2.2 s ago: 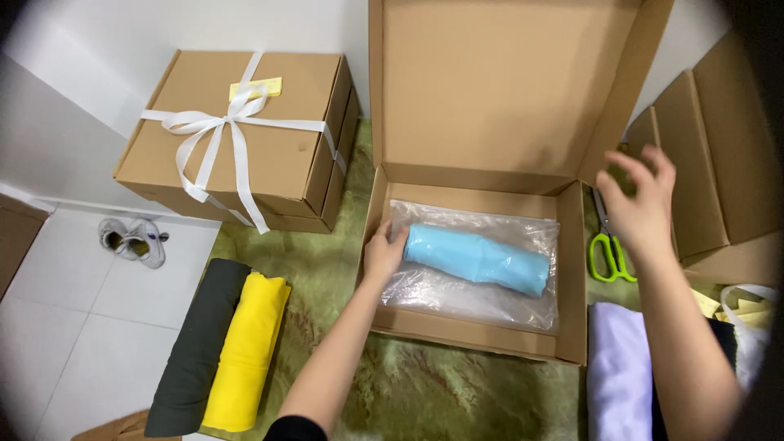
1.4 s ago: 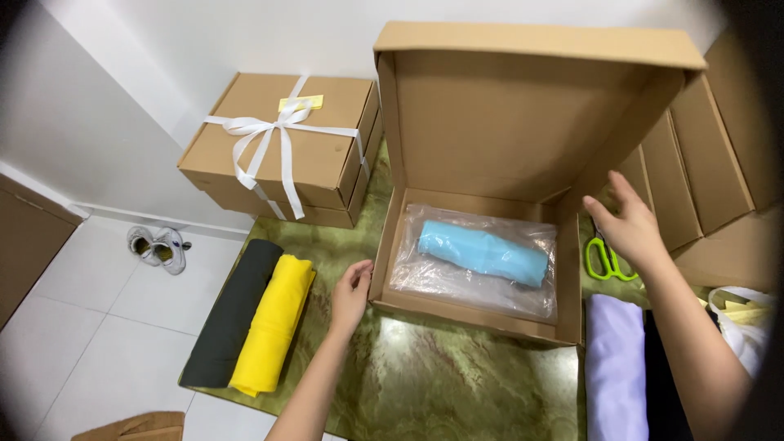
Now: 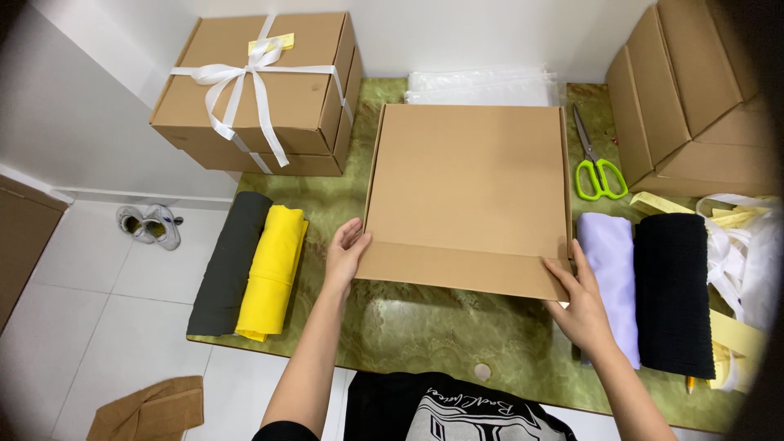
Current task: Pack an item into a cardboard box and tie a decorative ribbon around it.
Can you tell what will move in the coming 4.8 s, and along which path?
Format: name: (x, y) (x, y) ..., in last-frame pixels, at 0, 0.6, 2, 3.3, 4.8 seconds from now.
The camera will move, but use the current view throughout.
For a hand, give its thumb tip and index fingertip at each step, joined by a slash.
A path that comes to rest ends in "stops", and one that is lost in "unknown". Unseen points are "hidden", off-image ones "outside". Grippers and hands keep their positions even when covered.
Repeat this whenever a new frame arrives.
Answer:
brown cardboard mailer box: (468, 198) (468, 201) (507, 185) (498, 223) (449, 231)
left hand: (371, 233)/(357, 218) (373, 210)/(364, 210) (307, 140)/(352, 141) (334, 183)/(361, 180) (557, 266)/(568, 262)
right hand: (544, 297)/(546, 261) (561, 211)/(562, 207) (681, 150)/(632, 153) (697, 206)/(625, 187) (782, 337)/outside

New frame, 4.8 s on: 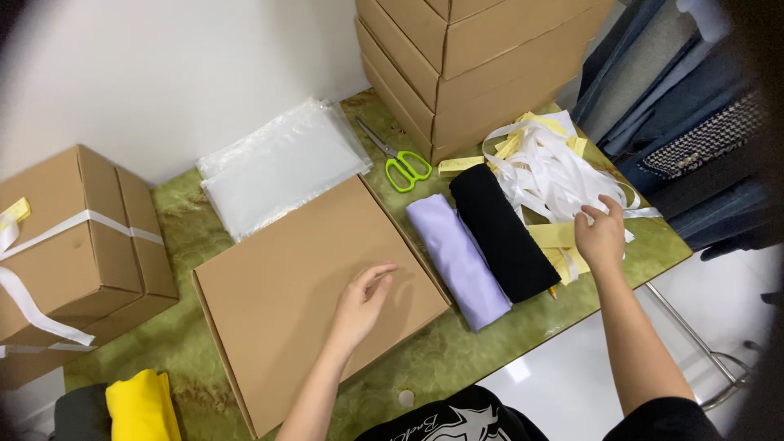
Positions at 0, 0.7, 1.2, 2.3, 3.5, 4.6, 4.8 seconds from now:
long white ribbon: (576, 202) (470, 239) (402, 273) outside outside outside outside
left hand: (391, 279)/(400, 268) (417, 299)/(414, 252) (329, 321)/(332, 313) outside unknown
right hand: (578, 214)/(583, 207) (401, 291)/(385, 294) (442, 293)/(450, 231) outside outside outside outside

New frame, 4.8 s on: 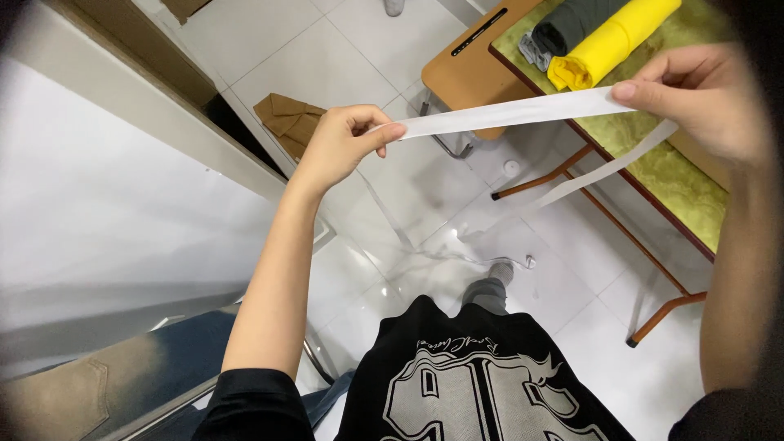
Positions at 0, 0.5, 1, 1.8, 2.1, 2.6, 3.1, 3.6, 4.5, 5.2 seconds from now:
long white ribbon: (508, 114) (561, 141) (614, 129) (610, 145) (634, 133) (628, 132) (612, 137) (609, 141) outside outside
left hand: (404, 127)/(396, 142) (572, 134)/(561, 154) (520, 135)/(516, 146) (587, 146)/(582, 156) (556, 151)/(551, 161) (522, 131)/(518, 143) (488, 120)/(479, 135) (472, 125)/(463, 141) (714, 111)/(692, 121) (718, 77)/(713, 80)
right hand: (614, 94)/(621, 96) (555, 97)/(547, 146) (732, 106)/(756, 129) (627, 131)/(627, 147) (728, 104)/(726, 121) (746, 119)/(744, 129) (746, 148)/(748, 154) (762, 153)/(766, 159) outside outside

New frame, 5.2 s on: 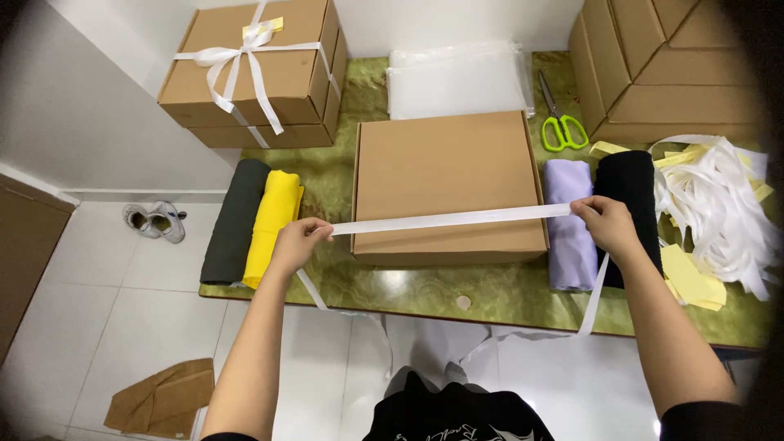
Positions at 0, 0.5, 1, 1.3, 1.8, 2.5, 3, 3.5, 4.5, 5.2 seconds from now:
brown cardboard mailer box: (447, 186) (447, 186) (443, 189) (436, 184) (419, 129) (420, 125) (418, 119) stops
long white ribbon: (451, 219) (453, 208) (447, 208) (438, 173) (531, 208) (516, 206) (482, 204) (436, 203) (424, 195) (425, 198)
left hand: (331, 232)/(333, 231) (348, 214)/(348, 214) (349, 212)/(354, 219) (330, 192)/(333, 203) (304, 171)/(304, 169) (310, 158)/(312, 166) (352, 195)/(356, 192) (435, 201)/(435, 196) (437, 217)/(444, 219) (422, 220)/(439, 211)
right hand: (572, 206)/(574, 206) (547, 201)/(554, 208) (540, 210)/(538, 218) (559, 203)/(556, 203) (557, 146)/(550, 152) (532, 152)/(539, 156) (494, 199)/(481, 199) (441, 208)/(434, 206) (398, 186)/(403, 194) (423, 189)/(422, 184)

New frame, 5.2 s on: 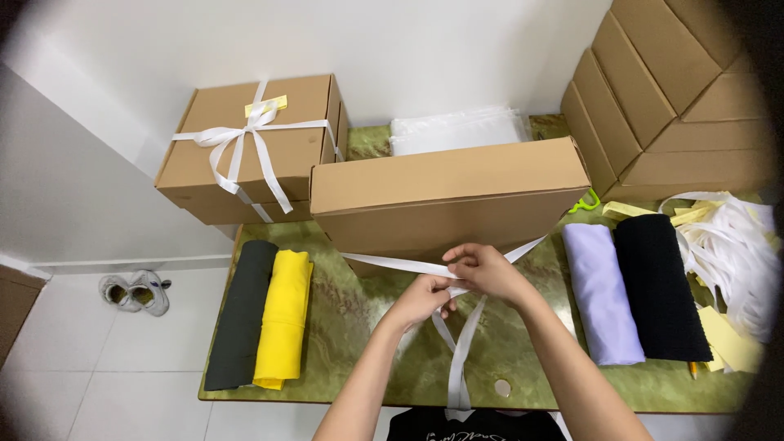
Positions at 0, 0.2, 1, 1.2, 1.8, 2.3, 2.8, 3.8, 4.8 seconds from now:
long white ribbon: (451, 276) (453, 277) (448, 281) (449, 279) (458, 227) (446, 267) (443, 266) (446, 270) (433, 256)
left hand: (449, 298)/(465, 286) (439, 301)/(460, 288) (429, 293)/(450, 273) (424, 287)/(446, 266) outside (413, 69)/(403, 42) (396, 200)/(361, 173) (437, 231)/(436, 238) (435, 171)/(423, 170)
right hand: (451, 269)/(447, 261) (465, 277)/(457, 266) (469, 283)/(460, 273) (471, 285)/(461, 275) (473, 284)/(468, 282) (476, 285)/(469, 283) (473, 283)/(466, 274) (472, 288)/(464, 275) (428, 295)/(427, 291)

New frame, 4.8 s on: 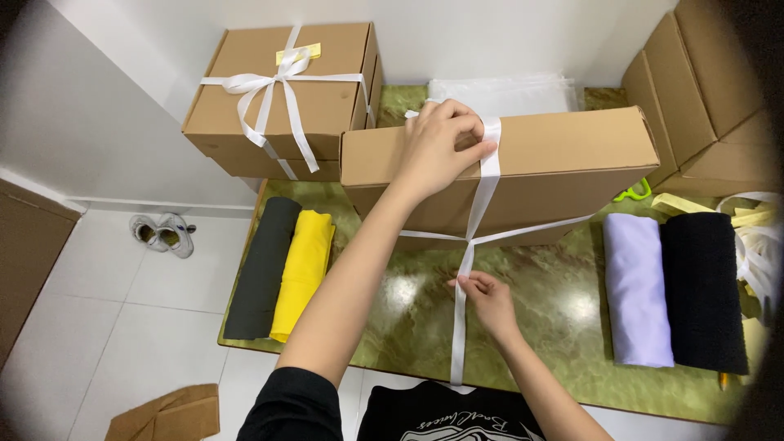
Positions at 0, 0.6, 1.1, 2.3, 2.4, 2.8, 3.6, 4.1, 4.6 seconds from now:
brown cardboard mailer box: (492, 178) (492, 178) (503, 181) (491, 149) (494, 155) (492, 223) (471, 249) (489, 261) (489, 238)
long white ribbon: (472, 240) (467, 227) (469, 228) (452, 210) (446, 219) (439, 299) (422, 296) (432, 276) (478, 186)
left hand: (492, 149)/(478, 146) (488, 145)/(486, 109) (513, 194)/(495, 118) (452, 131)/(444, 47) (445, 147)/(439, 59) (434, 242)/(442, 139) (442, 295)/(447, 184) (456, 322)/(460, 211) (476, 298)/(470, 196)
right hand: (458, 277)/(457, 272) (458, 256)/(459, 257) (464, 250)/(461, 252) (516, 230)/(513, 219) (514, 228)/(510, 218) (514, 214)/(506, 206) (501, 167)/(485, 169) (503, 150)/(481, 164) (550, 33)/(518, 49)

